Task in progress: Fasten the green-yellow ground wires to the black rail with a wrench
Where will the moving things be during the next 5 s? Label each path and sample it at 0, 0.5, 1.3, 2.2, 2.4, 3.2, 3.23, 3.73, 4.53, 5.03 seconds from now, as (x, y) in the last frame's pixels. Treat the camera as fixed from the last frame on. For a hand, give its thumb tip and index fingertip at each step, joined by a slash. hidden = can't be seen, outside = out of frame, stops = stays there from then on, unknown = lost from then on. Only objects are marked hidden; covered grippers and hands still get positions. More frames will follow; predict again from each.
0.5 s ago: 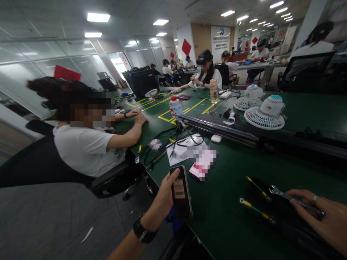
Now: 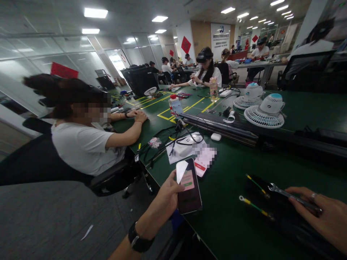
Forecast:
silver open-end wrench: (294, 199) (293, 197) (291, 195) (291, 188) (297, 192) (289, 196) (289, 197) (290, 199) (290, 196) (288, 194)
black smartphone with silver edge: (188, 186) (186, 183) (172, 166) (187, 154) (185, 154) (189, 156) (189, 156) (191, 158) stops
left hand: (188, 187)/(186, 169) (183, 179)/(183, 165) (165, 154)/(179, 156) (192, 159)/(186, 141) (189, 158)/(183, 142) (191, 160)/(188, 146) (191, 161)/(188, 146) (192, 163)/(191, 146) (195, 163)/(190, 148) (193, 159)/(191, 148)
right hand: (293, 201)/(288, 192) (290, 200)/(286, 190) (288, 199)/(281, 189) (293, 191)/(284, 185) (299, 194)/(289, 189) (289, 198)/(280, 193) (289, 198)/(280, 193) (289, 201)/(279, 194) (291, 199)/(281, 193) (290, 196)/(279, 192)

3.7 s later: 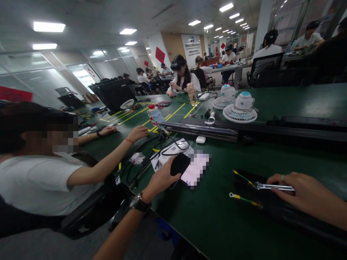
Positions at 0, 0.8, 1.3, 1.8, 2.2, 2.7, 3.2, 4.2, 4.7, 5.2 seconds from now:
silver open-end wrench: (274, 187) (274, 184) (272, 183) (273, 184) (273, 184) (273, 184) (270, 181) (268, 180) (266, 178) (262, 176)
smartphone with pink timer screen: (195, 169) (195, 169) (195, 169) (195, 169) (200, 168) (200, 164) (201, 160) stops
left hand: (180, 173)/(177, 156) (184, 173)/(177, 158) (182, 169)/(178, 158) (191, 160)/(199, 155) (193, 169)/(199, 156) (195, 179)/(196, 157) (198, 175)/(197, 157) (232, 170)/(240, 171) (231, 171)/(240, 172) (229, 172)/(240, 172)
right hand: (273, 189)/(265, 184) (275, 186)/(266, 183) (273, 184)/(265, 182) (274, 186)/(264, 183) (274, 186)/(265, 183) (275, 185)/(266, 182) (273, 182)/(264, 181) (271, 180)/(264, 180) (270, 179)/(264, 180) (265, 173)/(265, 178)

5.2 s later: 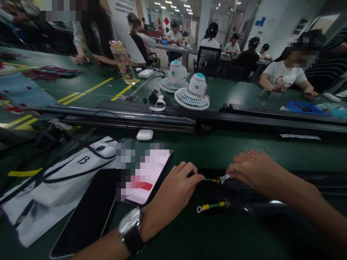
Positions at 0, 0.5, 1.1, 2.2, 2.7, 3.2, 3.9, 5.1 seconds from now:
silver open-end wrench: (229, 176) (228, 176) (228, 175) (234, 182) (246, 177) (240, 167) (241, 172) (241, 174)
right hand: (232, 173)/(232, 178) (232, 172)/(230, 176) (237, 173)/(230, 176) (239, 184)/(235, 188) (238, 181)/(225, 176) (234, 164)/(230, 170) (233, 171)/(233, 178) (235, 179)/(234, 180)

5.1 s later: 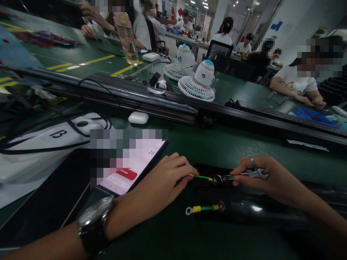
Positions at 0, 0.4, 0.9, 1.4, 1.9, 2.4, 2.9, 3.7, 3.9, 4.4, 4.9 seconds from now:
silver open-end wrench: (242, 176) (234, 164) (246, 174) (244, 184) (244, 186) (244, 186) (238, 170) (240, 174) (240, 174) (239, 173) (237, 169)
right hand: (234, 181)/(233, 181) (231, 177)/(227, 173) (237, 173)/(239, 180) (235, 184)/(235, 190) (235, 186)/(235, 191) (235, 186)/(235, 191) (231, 179)/(231, 178) (231, 179)/(234, 182) (232, 178)/(235, 182) (233, 178)/(234, 178) (231, 180)/(230, 176)

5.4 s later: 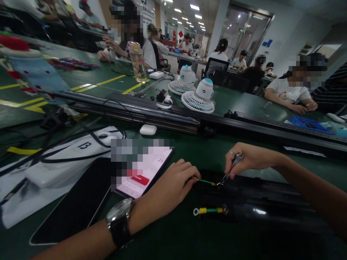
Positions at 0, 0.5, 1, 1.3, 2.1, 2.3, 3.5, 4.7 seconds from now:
silver open-end wrench: (230, 169) (226, 165) (217, 164) (218, 171) (235, 172) (235, 172) (246, 184) (242, 180)
right hand: (232, 180)/(228, 176) (227, 176)/(224, 174) (220, 177)/(218, 177) (221, 184)/(219, 185) (230, 180)/(223, 183) (232, 176)/(226, 180) (237, 189)/(238, 187) (237, 185)/(235, 184)

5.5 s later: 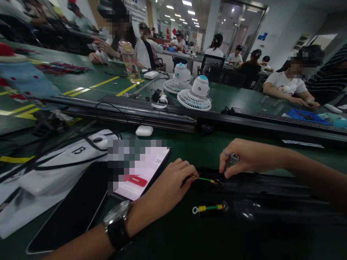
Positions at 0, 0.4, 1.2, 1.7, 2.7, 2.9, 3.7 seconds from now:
silver open-end wrench: (229, 165) (224, 169) (248, 171) (256, 178) (245, 183) stops
right hand: (225, 180)/(223, 176) (224, 184)/(221, 183) (243, 178)/(240, 177) (249, 182)/(246, 181) (249, 187)/(242, 186) (249, 188)/(241, 188) (247, 189)/(240, 189)

